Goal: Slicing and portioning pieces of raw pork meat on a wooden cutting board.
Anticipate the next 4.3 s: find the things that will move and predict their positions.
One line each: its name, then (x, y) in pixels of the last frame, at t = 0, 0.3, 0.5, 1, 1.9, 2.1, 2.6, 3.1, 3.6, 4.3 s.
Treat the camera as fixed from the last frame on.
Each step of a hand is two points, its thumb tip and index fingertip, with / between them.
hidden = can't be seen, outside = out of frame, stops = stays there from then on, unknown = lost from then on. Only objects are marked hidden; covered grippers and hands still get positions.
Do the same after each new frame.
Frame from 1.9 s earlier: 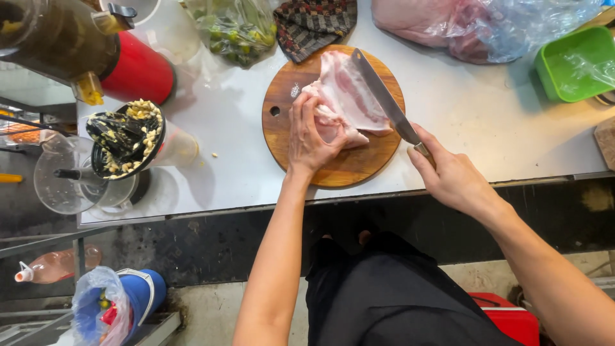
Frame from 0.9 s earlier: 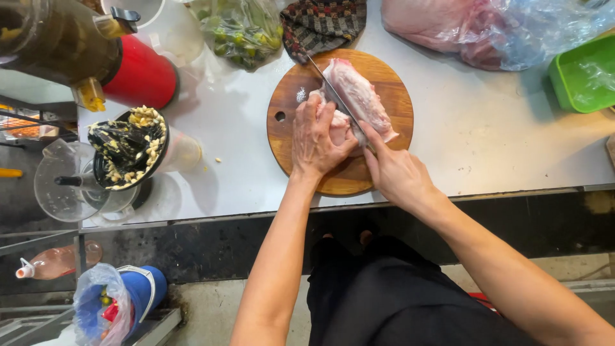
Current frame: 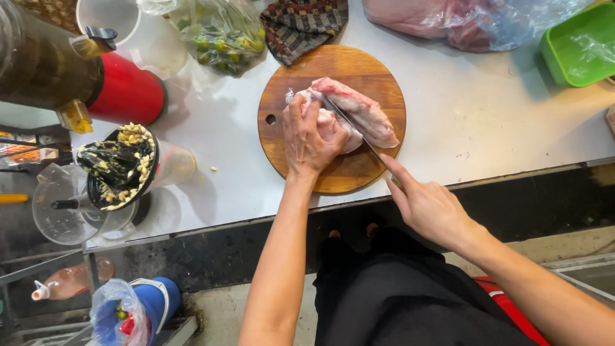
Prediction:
kitchen knife with wooden handle: (370, 147) (379, 160) (398, 165) (421, 145) (455, 130) (455, 127) (458, 145) (456, 114) (445, 108) (475, 82)
long slab of raw pork: (360, 108) (360, 108) (360, 108) (380, 90) (424, 58) (386, 54) outside (376, 60) (390, 57) outside
triangular chunk of raw pork: (329, 123) (325, 123) (315, 118) (335, 118) stops
left hand: (334, 122)/(317, 101) (330, 123)/(314, 104) (311, 120)/(297, 106) (336, 82)/(321, 59) (354, 53)/(352, 34) (329, 38)/(328, 20) outside (340, 76)/(366, 49) (341, 15)/(376, 35) (538, 127)/(579, 146)
right hand: (389, 189)/(386, 151) (399, 202)/(394, 162) (433, 213)/(427, 174) (445, 192)/(444, 155) (472, 170)/(475, 143) (469, 170)/(475, 144) (455, 184)/(469, 163) (454, 157)/(474, 126) (451, 150)/(477, 113) (535, 186)/(592, 160)

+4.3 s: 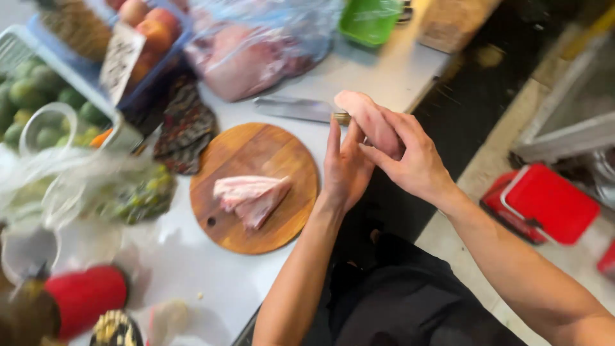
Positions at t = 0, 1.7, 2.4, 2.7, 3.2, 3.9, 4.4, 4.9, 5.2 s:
kitchen knife with wooden handle: (309, 111) (309, 111) (273, 83) (287, 104) (290, 95) (238, 149) (239, 152) (247, 151) (277, 157)
long slab of raw pork: (371, 123) outside hidden hidden hidden hidden hidden hidden hidden
triangular chunk of raw pork: (252, 197) hidden (211, 165) (233, 157) (241, 142) (235, 153) (235, 152) (241, 152) (244, 151)
left hand: (330, 122)/(370, 106) (249, 171)/(251, 169) (215, 164)/(197, 179) (224, 148)/(206, 141) (242, 142)/(216, 146) (230, 153)/(217, 157) (232, 158)/(221, 158) (237, 160)/(227, 159) (236, 160)/(226, 159)
right hand: (367, 150)/(377, 112) (452, 108)/(440, 100) (312, 101)/(294, 76) (327, 124)/(307, 102) (315, 116)/(302, 95) (271, 162)/(264, 149) (270, 163)/(261, 150) (279, 166)/(269, 150) (311, 171)/(300, 156)

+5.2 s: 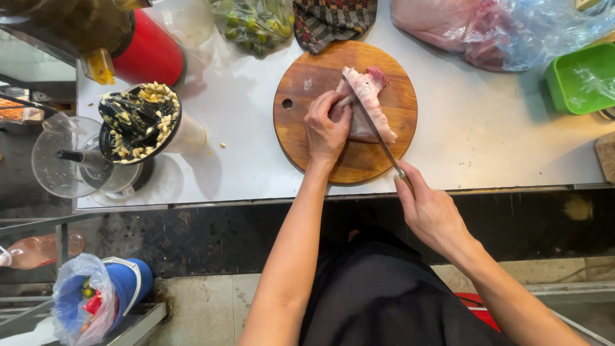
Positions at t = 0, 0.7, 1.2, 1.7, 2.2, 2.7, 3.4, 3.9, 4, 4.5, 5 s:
kitchen knife with wooden handle: (381, 140) (361, 97) (389, 152) (403, 146) (367, 107) (370, 115) (371, 118) (364, 110) (364, 113) (377, 140) (375, 143)
right hand: (398, 185)/(401, 162) (375, 137)/(377, 116) (404, 197)/(408, 174) (420, 200)/(423, 175) (377, 154)/(382, 130) (381, 158)/(384, 138) (383, 158)/(387, 137) (378, 149)/(382, 133) (377, 149)/(382, 132) (390, 178)/(392, 158) (391, 185)/(395, 166)

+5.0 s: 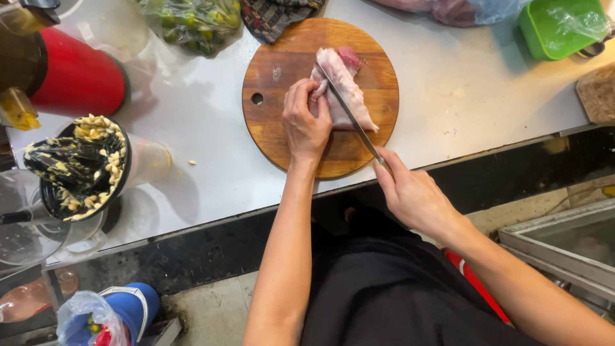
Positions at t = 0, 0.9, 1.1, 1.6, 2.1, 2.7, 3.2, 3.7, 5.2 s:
kitchen knife with wooden handle: (357, 125) (336, 96) (356, 121) (339, 91) (365, 133) (410, 174) (402, 140) (383, 121) (346, 100)
triangular chunk of raw pork: (341, 92) (338, 94) (342, 95) (332, 96) (333, 100) (322, 99) (317, 105) (328, 105) (322, 107)
left hand: (321, 97)/(316, 88) (321, 97)/(316, 89) (320, 92)/(316, 85) (319, 90)/(315, 83) (317, 85)/(313, 82) (298, 81)/(293, 80) (289, 86)/(279, 65) (320, 106)/(308, 99) (304, 108)/(296, 106)
right hand: (381, 173)/(381, 151) (359, 138)/(359, 118) (374, 163)/(373, 139) (359, 137)/(361, 118) (385, 176)/(384, 151) (433, 217)/(426, 197) (423, 185)/(419, 162) (408, 164)/(401, 143) (371, 138)/(365, 116)

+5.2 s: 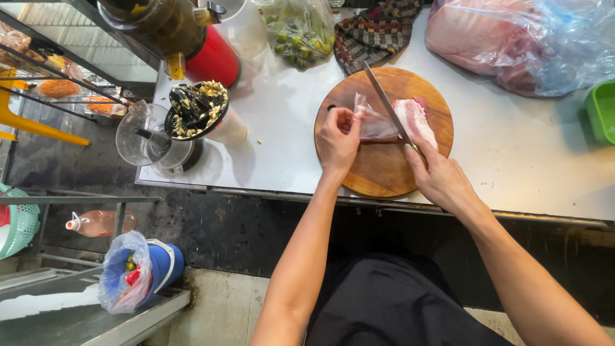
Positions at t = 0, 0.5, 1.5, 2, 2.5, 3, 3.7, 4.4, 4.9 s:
kitchen knife with wooden handle: (395, 117) (401, 103) (399, 104) (374, 123) (397, 154) (438, 187) (371, 126) (430, 194) (384, 121)
left hand: (359, 118)/(353, 116) (378, 140)/(380, 126) (354, 136)/(347, 127) (367, 128)/(362, 117) (365, 128)/(362, 120) stops
right hand: (408, 153)/(409, 137) (414, 141)/(418, 125) (418, 150)/(420, 132) (393, 155)/(391, 139) (416, 190)/(417, 170) (468, 234)/(468, 213) (388, 154)/(387, 135) (456, 234)/(456, 213) (405, 157)/(406, 143)

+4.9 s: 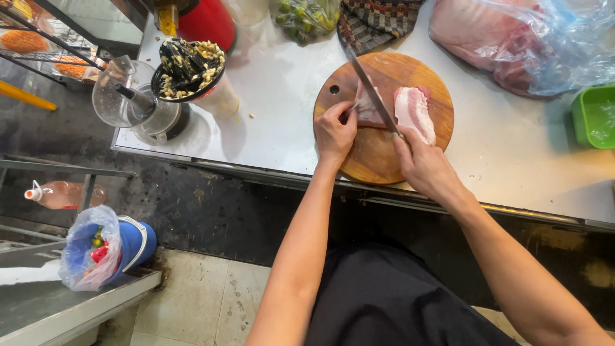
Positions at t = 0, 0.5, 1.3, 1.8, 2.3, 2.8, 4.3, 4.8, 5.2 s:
kitchen knife with wooden handle: (379, 104) (366, 106) (374, 97) (366, 105) (402, 159) (411, 146) (374, 115) (384, 126) (380, 118)
left hand: (355, 107)/(353, 103) (355, 106)/(352, 103) (363, 109)/(359, 102) (360, 111)/(359, 105) (358, 112)/(357, 107) (357, 105)/(352, 93) (369, 123)/(363, 109) (367, 120)/(364, 108) (365, 120)/(364, 107)
right hand: (397, 142)/(399, 128) (386, 140)/(387, 125) (391, 134)/(391, 118) (384, 140)/(382, 116) (423, 200)/(424, 182) (434, 192)/(434, 173) (389, 150)/(392, 134) (396, 158)/(398, 139) (391, 149)/(393, 129)

